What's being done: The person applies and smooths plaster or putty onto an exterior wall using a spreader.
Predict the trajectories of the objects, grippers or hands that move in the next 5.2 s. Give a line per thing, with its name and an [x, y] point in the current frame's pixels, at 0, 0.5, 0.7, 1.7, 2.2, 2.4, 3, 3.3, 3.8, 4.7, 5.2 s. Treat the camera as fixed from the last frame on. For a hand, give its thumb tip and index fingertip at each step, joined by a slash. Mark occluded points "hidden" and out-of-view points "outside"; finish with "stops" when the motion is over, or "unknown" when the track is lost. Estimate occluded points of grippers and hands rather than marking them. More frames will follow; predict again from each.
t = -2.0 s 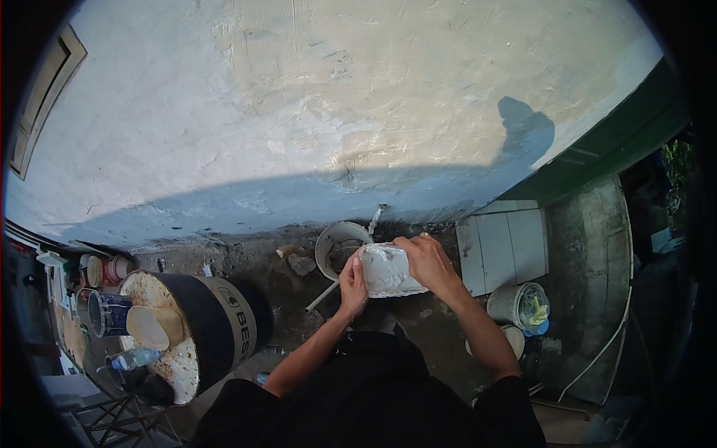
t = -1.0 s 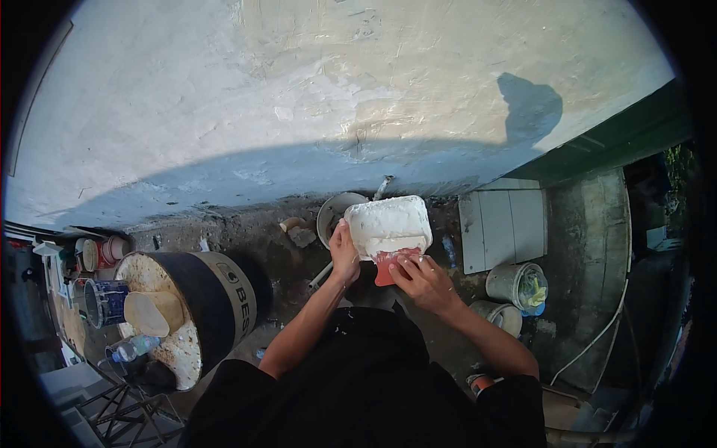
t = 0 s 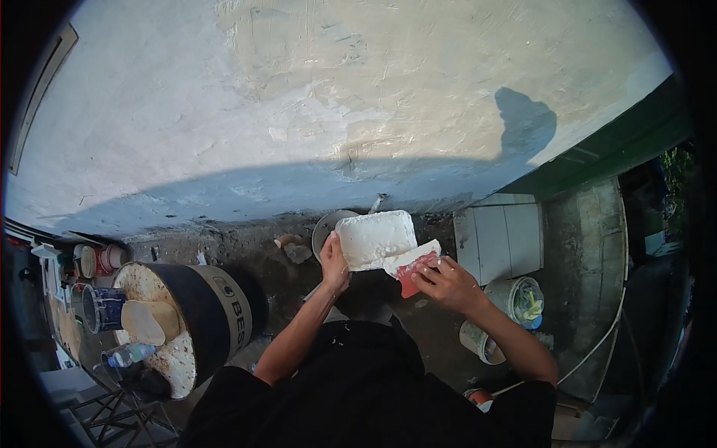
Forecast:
red-handled putty spreader: [413, 265] [431, 230] [437, 233] [391, 227] [380, 251] [373, 238] [374, 244] [368, 256] [392, 226] [380, 238] [373, 233]
left hand: [334, 233]/[350, 233] [339, 241]/[354, 234] [338, 241]/[353, 234] [348, 241]/[365, 239] [338, 239]/[355, 236] [336, 241]/[354, 240] [337, 245]/[356, 244] [331, 245]/[351, 244] [325, 246]/[344, 244] [334, 248]/[353, 246] [334, 248]/[351, 246]
right hand: [427, 283]/[417, 274] [439, 233]/[441, 229] [448, 233]/[448, 229] [405, 234]/[397, 230] [402, 249]/[381, 250] [396, 242]/[374, 238] [398, 251]/[375, 244] [393, 259]/[376, 253] [409, 240]/[409, 228] [406, 248]/[393, 241] [395, 241]/[381, 234]

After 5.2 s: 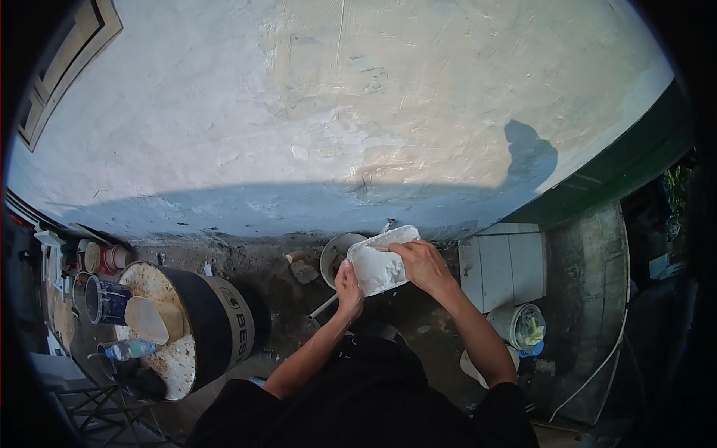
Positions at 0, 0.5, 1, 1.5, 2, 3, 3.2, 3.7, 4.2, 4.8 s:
white rectangular plaster tray: [383, 262] [381, 261] [383, 261] [386, 259] [392, 262] [396, 264] [396, 267] [400, 266] [403, 266] [408, 265]
red-handled putty spreader: [385, 248] [384, 257] [408, 236] [420, 253] [422, 251] [415, 271] [418, 253] [400, 273] [410, 267] [414, 258]
left hand: [347, 262]/[363, 261] [342, 257]/[360, 259] [346, 260]/[361, 258] [352, 264]/[364, 259] [357, 267]/[371, 264] [356, 263]/[372, 261] [356, 263]/[372, 262] [362, 263]/[377, 263] [364, 263]/[381, 265] [372, 258]/[387, 259]
right hand: [405, 256]/[392, 248] [403, 256]/[393, 252] [421, 245]/[425, 239] [422, 262]/[430, 262] [421, 260]/[430, 267] [437, 276]/[437, 276] [436, 270]/[436, 268] [419, 282]/[405, 272] [425, 275]/[412, 265] [424, 264]/[423, 255]

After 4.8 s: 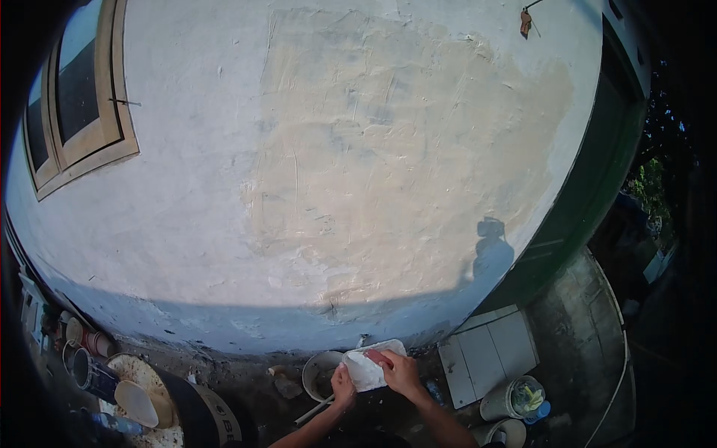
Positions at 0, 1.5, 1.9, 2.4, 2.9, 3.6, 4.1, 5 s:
white rectangular plaster tray: [373, 366] [365, 363] [360, 361] [365, 357] stops
red-handled putty spreader: [372, 358] [379, 356] [361, 360] [366, 357] [403, 295] [452, 38] [461, 41] [451, 70]
left hand: [341, 364]/[354, 364] [340, 364]/[350, 362] [331, 367]/[338, 360] [331, 362]/[340, 358] [327, 351]/[342, 353] stops
right hand: [381, 362]/[379, 355] [382, 363]/[386, 357] [362, 365]/[368, 359] [367, 363]/[374, 356] [408, 301]/[417, 293] [458, 60]/[449, 49] [492, 65]/[475, 48] [474, 87]/[458, 72]

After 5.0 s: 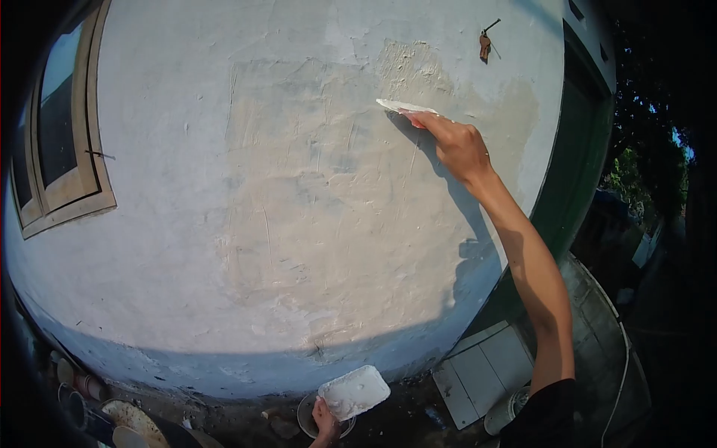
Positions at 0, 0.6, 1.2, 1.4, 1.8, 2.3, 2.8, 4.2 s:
white rectangular plaster tray: [354, 392] [326, 398] [324, 400] [324, 398] [326, 398] [302, 407] [273, 414] [275, 432]
red-handled putty spreader: [409, 112] [366, 152] [402, 69] [416, 36] [382, 112] [354, 48] [297, 208] [285, 337]
left hand: [317, 397]/[331, 397] [290, 404]/[304, 402] [287, 408]/[302, 403] [288, 407]/[302, 402] [289, 406]/[304, 402] [266, 417]/[281, 412] [239, 420]/[256, 415] [242, 439]/[257, 432]
right hand: [433, 126]/[416, 113] [376, 175]/[367, 163] [426, 65]/[405, 51] [439, 32]/[418, 19] [398, 135]/[384, 123] [394, 74]/[369, 59] [308, 233]/[295, 218] [294, 345]/[291, 337]

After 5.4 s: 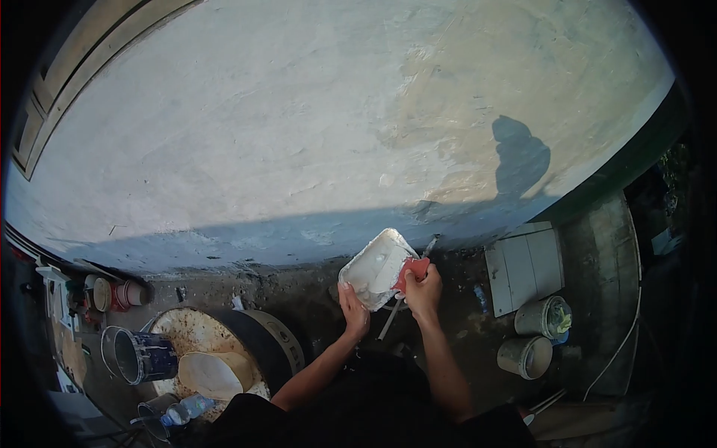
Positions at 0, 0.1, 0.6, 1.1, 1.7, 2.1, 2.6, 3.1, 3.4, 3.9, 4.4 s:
white rectangular plaster tray: [378, 269] [380, 270] [375, 267] [375, 264] [373, 262] [375, 261] [372, 259] [370, 264] [366, 265] stops
red-handled putty spreader: [403, 271] [402, 270] [396, 269] [391, 267] [393, 258] [385, 258] [395, 246] [487, 30] [443, 9] [431, 75] [431, 52]
left hand: [345, 283]/[352, 271] [347, 283]/[354, 271] [345, 280]/[350, 267] [345, 278]/[347, 264] [344, 277]/[347, 263] [346, 275]/[349, 262] [340, 269]/[350, 260] [333, 271]/[347, 263] [328, 273]/[342, 265] stops
right hand: [409, 270]/[415, 267] [407, 270]/[415, 265] [399, 267]/[407, 260] [396, 265]/[402, 259] [394, 258]/[396, 250] [388, 256]/[390, 247] [406, 244]/[405, 238] [507, 71]/[508, 48] [450, 45]/[432, 21] [445, 97]/[435, 81] [438, 81]/[422, 62]

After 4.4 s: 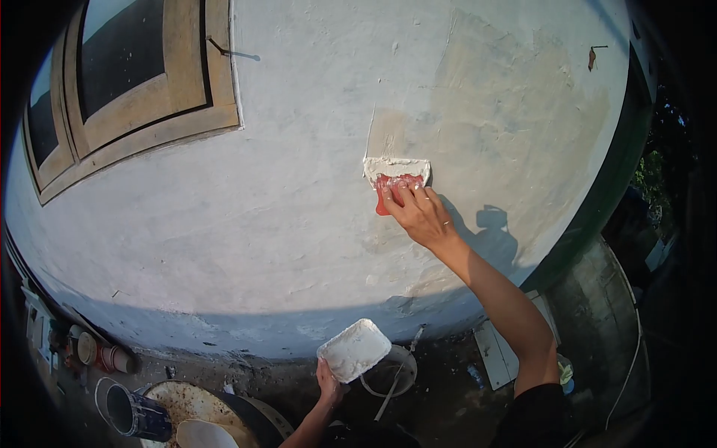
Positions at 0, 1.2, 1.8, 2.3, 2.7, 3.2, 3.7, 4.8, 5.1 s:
white rectangular plaster tray: [354, 349] [348, 351] [341, 353] [342, 355] [336, 355] [337, 356] [337, 352] [341, 353] [344, 352]
red-handled putty spreader: [397, 180] [423, 69] [379, 207] [392, 143] [386, 208] [395, 183] [411, 81] [430, 70] [379, 225]
left hand: [320, 357]/[335, 350] [313, 359]/[327, 352] [307, 361]/[320, 353] [308, 363]/[322, 355] [301, 364]/[314, 355] [302, 364]/[316, 356] [302, 360]/[315, 352] [304, 359]/[319, 352] [306, 357]/[322, 351]
right hand: [402, 202]/[391, 189] [432, 92]/[430, 89] [390, 221]/[385, 206] [395, 172]/[387, 155] [398, 226]/[388, 210] [398, 207]/[393, 191] [429, 112]/[419, 94] [445, 106]/[434, 86] [379, 245]/[377, 229]

